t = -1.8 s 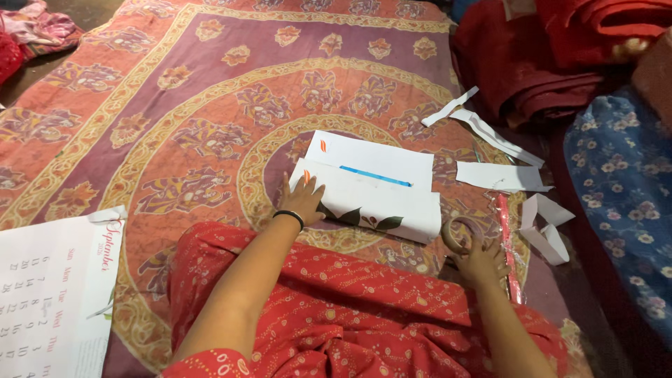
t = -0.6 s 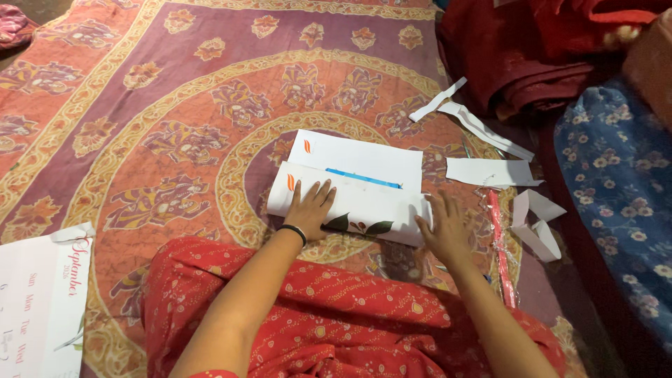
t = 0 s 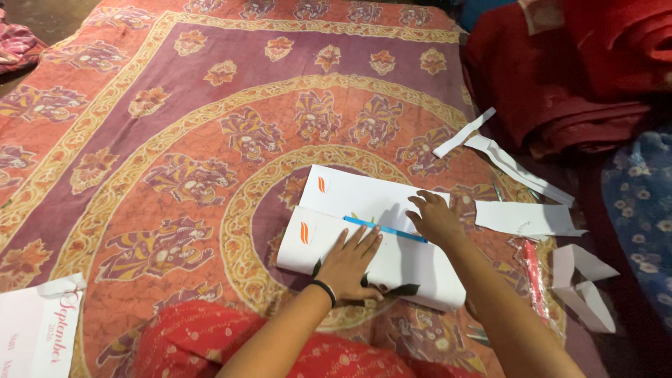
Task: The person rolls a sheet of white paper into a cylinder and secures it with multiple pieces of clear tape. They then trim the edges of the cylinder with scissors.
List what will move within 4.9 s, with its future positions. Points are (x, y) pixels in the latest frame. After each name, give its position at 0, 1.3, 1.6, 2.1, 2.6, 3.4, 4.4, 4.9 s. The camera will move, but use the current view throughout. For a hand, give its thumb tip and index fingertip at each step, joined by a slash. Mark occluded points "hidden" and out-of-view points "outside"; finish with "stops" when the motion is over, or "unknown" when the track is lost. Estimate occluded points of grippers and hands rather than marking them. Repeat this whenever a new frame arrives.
white paper sheet with leaf print: (373, 236) (373, 251) (374, 248) (371, 252) (370, 253) (369, 252) (366, 249) (370, 238)
left hand: (379, 299)/(378, 235) (382, 286)/(373, 244) (373, 279)/(368, 255) (354, 270)/(354, 261) (367, 284)/(380, 249) (366, 277)/(378, 250) (357, 250)/(372, 240) (344, 266)/(362, 228)
right hand: (409, 215)/(412, 199) (398, 220)/(400, 213) (394, 245)/(395, 236) (393, 261)/(390, 247) (430, 277)/(413, 256) (426, 280)/(412, 262) (403, 306)/(416, 261) (418, 314)/(413, 262)

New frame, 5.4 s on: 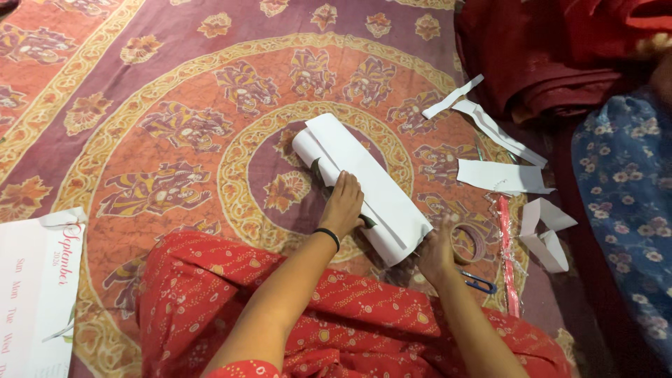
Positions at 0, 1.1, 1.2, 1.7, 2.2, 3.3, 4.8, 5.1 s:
white paper sheet with leaf print: (361, 189) (368, 194) (369, 191) (370, 191) (371, 193) (385, 180) stops
roll of clear tape: (466, 243) (466, 243) (466, 243) (466, 243) (466, 243) (462, 206) (406, 224) (397, 239)
left hand: (360, 224)/(354, 186) (356, 207)/(368, 195) (357, 207)/(369, 195) (330, 201)/(345, 180) (339, 205)/(354, 189) (427, 229)/(422, 197) (412, 249)/(413, 234) (393, 255)/(394, 219)
right hand: (442, 220)/(414, 228) (430, 200)/(464, 183) (402, 210)/(414, 185) (395, 234)/(387, 200) (398, 223)/(387, 204) (468, 206)/(461, 205) (449, 190)/(448, 188) (449, 211)/(445, 209)

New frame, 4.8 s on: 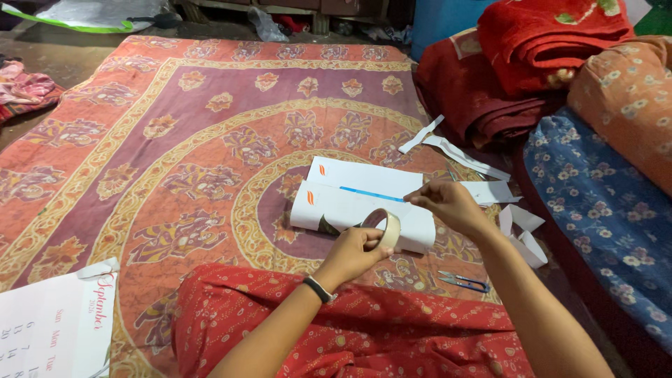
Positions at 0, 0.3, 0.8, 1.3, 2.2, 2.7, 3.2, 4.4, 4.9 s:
roll of clear tape: (381, 230) (378, 247) (393, 257) (391, 255) (362, 239) (376, 246) (374, 245) (382, 249) (377, 251)
blue-handled thread snips: (463, 281) (463, 281) (463, 281) (463, 281) (454, 274) (435, 209) (426, 230) (439, 228) (435, 226)
left hand: (391, 252)/(391, 242) (377, 262)/(374, 235) (408, 232)/(409, 212) (399, 223)/(402, 225) (366, 202)/(374, 205) (378, 203)/(385, 205) (376, 201)/(383, 203) (392, 210)/(398, 212) (390, 210)/(399, 214)
right hand: (413, 200)/(412, 200) (415, 216)/(413, 217) (417, 228)/(418, 223) (409, 223)/(407, 221) (449, 277)/(455, 273) (418, 212)/(426, 222) (394, 225)/(414, 236) (400, 219)/(421, 231) (397, 216)/(414, 234)

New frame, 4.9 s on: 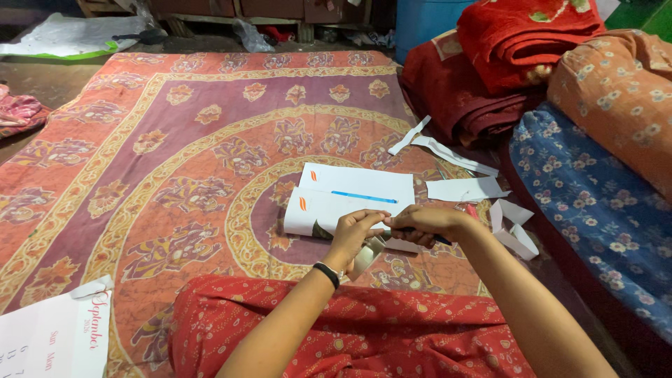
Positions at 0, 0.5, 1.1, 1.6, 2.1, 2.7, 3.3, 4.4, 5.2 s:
white paper sheet with leaf print: (355, 206) (355, 206) (355, 206) (349, 208) (343, 205) (341, 217) stops
roll of clear tape: (364, 258) (356, 250) (446, 254) (440, 243) stops
blue-handled thread snips: (416, 231) (400, 239) (447, 246) (440, 232) stops
left hand: (378, 215)/(388, 218) (353, 205)/(361, 203) (351, 216)/(358, 215) (339, 212)/(346, 211) (338, 218)/(347, 215) (332, 222)/(335, 219) (347, 217)/(350, 209) (361, 222)/(363, 220) (361, 251)/(366, 221)
right hand: (385, 221)/(403, 238) (373, 238)/(385, 242) (446, 262)/(458, 248) (391, 200)/(395, 192) (366, 191)/(369, 183) (369, 222)/(366, 216) (368, 237)/(365, 224) (370, 221)/(362, 227) (377, 232)/(374, 229)

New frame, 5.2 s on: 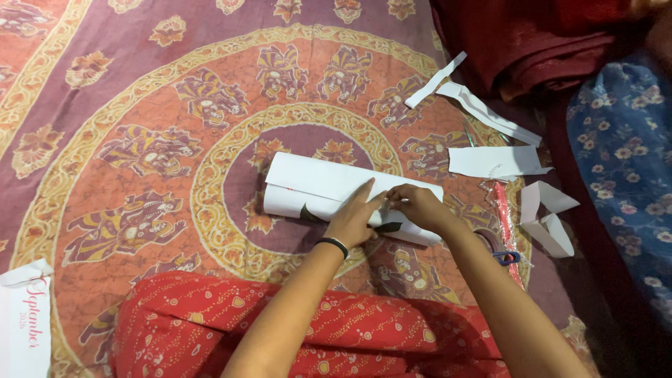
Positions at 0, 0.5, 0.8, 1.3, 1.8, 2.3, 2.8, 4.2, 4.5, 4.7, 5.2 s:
left hand: (371, 225)/(381, 191) (362, 226)/(375, 197) (362, 225)/(375, 200) (362, 216)/(370, 209) (363, 217)/(375, 205) (360, 217)/(374, 203) (365, 218)/(376, 213) (360, 223)/(376, 205) (362, 224)/(373, 202) (365, 222)/(377, 203) (374, 222)/(377, 198)
right hand: (394, 205)/(390, 199) (393, 207)/(393, 207) (392, 205)/(392, 203) (393, 205)/(393, 202) (395, 208)/(395, 206) (391, 209)/(392, 209) (388, 210)/(393, 208) (383, 221)/(407, 202) (384, 214)/(406, 202) (388, 210)/(406, 203) (475, 260)/(478, 243)

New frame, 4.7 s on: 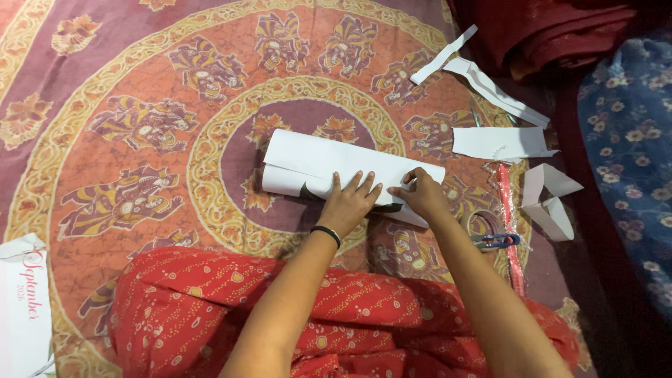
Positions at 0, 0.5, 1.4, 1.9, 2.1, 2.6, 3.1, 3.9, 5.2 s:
white paper sheet with leaf print: (354, 176) (356, 170) (361, 186) (370, 178) stops
roll of clear tape: (483, 229) (485, 226) (468, 232) (505, 336) (519, 347) (498, 273) (495, 286) (414, 235) (415, 249)
blue-handled thread snips: (496, 240) (504, 242) (518, 298) outside hidden hidden hidden outside outside
left hand: (366, 202)/(379, 182) (376, 201)/(380, 177) (365, 213)/(364, 192) (477, 292)/(469, 222) (478, 201)/(485, 194) (487, 210)/(491, 181) (464, 229)/(473, 215) (410, 217)/(419, 194) (410, 213)/(409, 199)
right hand: (390, 191)/(408, 184) (475, 242)/(479, 226) (461, 204)/(467, 213) (524, 210)/(535, 238) (514, 245)/(499, 245) (551, 244)/(539, 219) (505, 248)/(500, 235) (433, 212)/(432, 203) (430, 226)/(433, 209)

